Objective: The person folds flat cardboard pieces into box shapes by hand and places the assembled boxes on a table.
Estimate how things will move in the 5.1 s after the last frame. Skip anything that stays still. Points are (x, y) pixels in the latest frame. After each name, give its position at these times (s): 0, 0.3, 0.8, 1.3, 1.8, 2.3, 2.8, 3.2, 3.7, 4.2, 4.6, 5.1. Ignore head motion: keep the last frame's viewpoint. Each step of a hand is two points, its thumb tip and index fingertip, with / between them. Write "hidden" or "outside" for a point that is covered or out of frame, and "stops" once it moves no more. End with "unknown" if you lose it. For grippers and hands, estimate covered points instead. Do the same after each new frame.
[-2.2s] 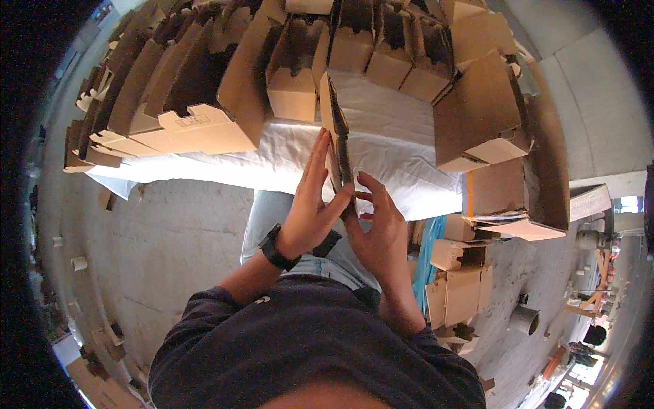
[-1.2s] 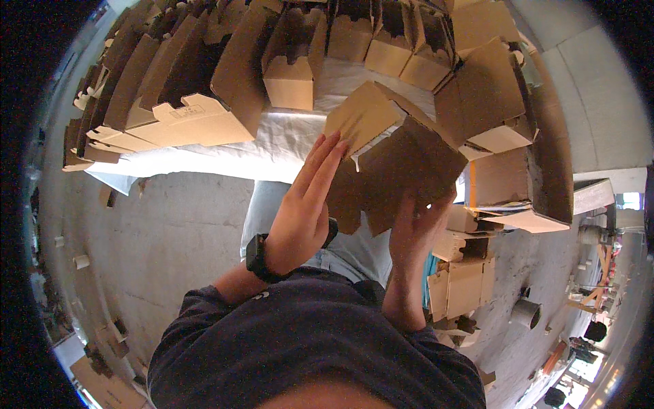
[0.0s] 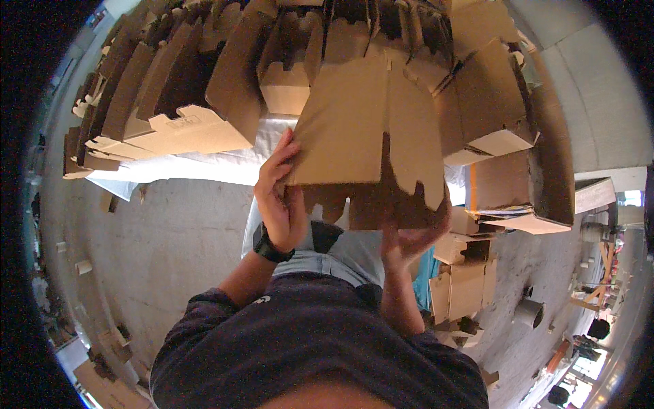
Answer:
brown folding cardboard box: (368, 148) (357, 139) (356, 153) (348, 164) (362, 159) (350, 146) (374, 146) (382, 142) (366, 140) (362, 146) stops
left hand: (295, 176)/(288, 170) (284, 174)/(275, 174) (276, 170)/(278, 157) (271, 169)/(303, 159) (287, 158)/(298, 145) (358, 186)/(317, 123) (330, 161)/(309, 107) (328, 125)/(326, 80) (325, 125)/(347, 74) (327, 219)/(294, 143) (347, 216)/(304, 142) (343, 196)/(301, 145)
right hand: (390, 209)/(451, 194) (413, 206)/(441, 195) (408, 215)/(423, 196) (419, 211)/(449, 172) (424, 214)/(438, 200) (352, 225)/(363, 212) (409, 200)/(408, 194) (404, 187)/(416, 186) (370, 199)/(398, 171) (362, 204)/(383, 192) (368, 210)/(385, 189) (368, 201)/(387, 185)

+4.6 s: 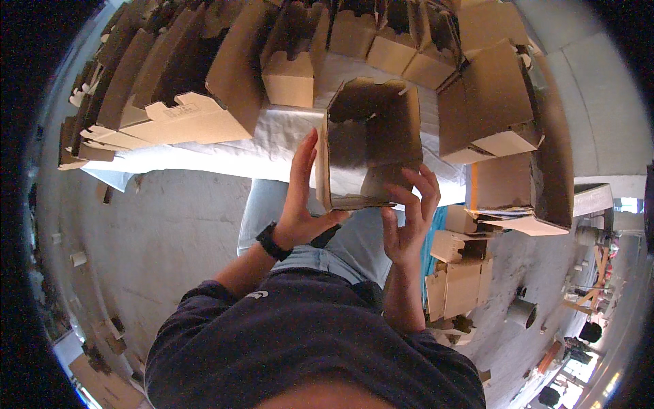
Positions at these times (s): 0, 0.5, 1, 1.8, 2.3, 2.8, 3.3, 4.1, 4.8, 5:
left hand: (349, 212)/(308, 134) (346, 191)/(305, 137) (344, 187)/(313, 139) (351, 177)/(331, 129) (346, 178)/(334, 129) (346, 179)/(327, 132) unknown
right hand: (371, 206)/(390, 186) (371, 197)/(391, 182) (386, 195)/(417, 173) (395, 189)/(428, 162) (370, 186)/(391, 153) (396, 189)/(421, 157) (370, 186)/(409, 151) (371, 186)/(406, 148) (384, 137)/(431, 97) (381, 137)/(422, 92)

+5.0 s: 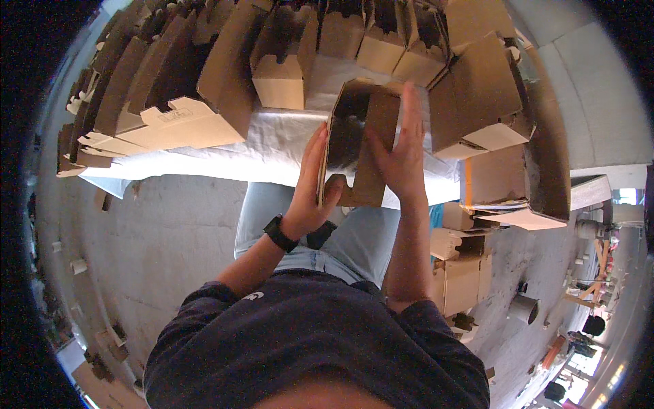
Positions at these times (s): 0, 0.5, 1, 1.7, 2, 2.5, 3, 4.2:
brown folding cardboard box: (360, 141) (361, 141) (361, 142) (359, 140) (360, 124) (360, 121) (366, 122) (365, 125)
left hand: (334, 180)/(325, 131) (335, 180)/(324, 132) (336, 180)/(325, 133) (337, 177)/(321, 133) (333, 154)/(325, 113) (331, 151)/(324, 110) (333, 148)/(326, 110) (333, 155)/(329, 112)
right hand: (370, 134)/(409, 87) (387, 140)/(421, 111) (378, 168)/(395, 139) (375, 171)/(394, 140) (375, 158)/(395, 126) (349, 164)/(395, 123) (393, 166)/(405, 135) (368, 159)/(407, 118)

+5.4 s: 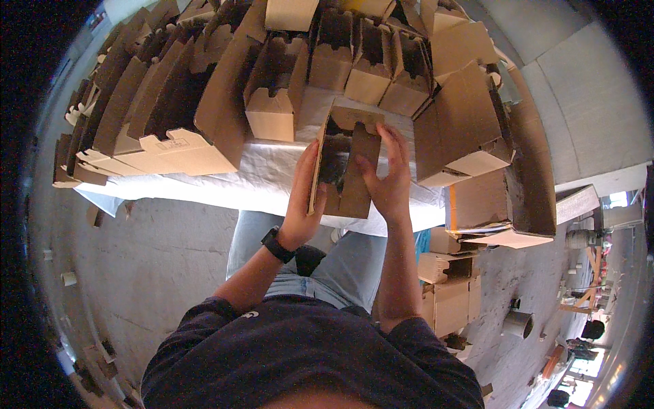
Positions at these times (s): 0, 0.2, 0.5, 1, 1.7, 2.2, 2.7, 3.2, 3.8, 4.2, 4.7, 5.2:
brown folding cardboard box: (345, 162) (346, 161) (342, 160) (343, 158) (342, 160) (343, 161) (344, 160) (345, 159) (340, 159) (340, 158) (340, 159) (360, 134)
right hand: (358, 160)/(381, 124) (360, 159)/(377, 128) (354, 165)/(372, 128) (345, 167)/(373, 127) (352, 167)/(372, 127) (351, 164)/(376, 129) (346, 215)/(363, 171) (344, 214)/(363, 174) (342, 215)/(372, 173) (343, 214)/(370, 173) (344, 215)/(370, 176) (358, 216)/(377, 184)

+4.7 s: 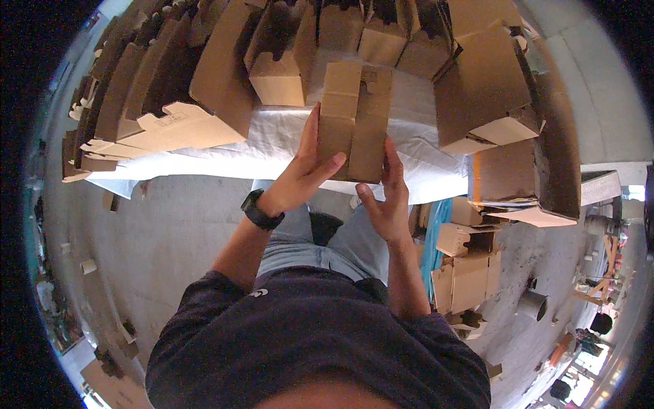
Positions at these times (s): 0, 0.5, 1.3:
brown folding cardboard box: (355, 122) (375, 95) (323, 148)
left hand: (344, 159)/(318, 105) (331, 172)/(319, 119) (284, 193)/(283, 159)
right hand: (360, 182)/(388, 141) (375, 184)/(395, 149) (364, 189)/(406, 153)

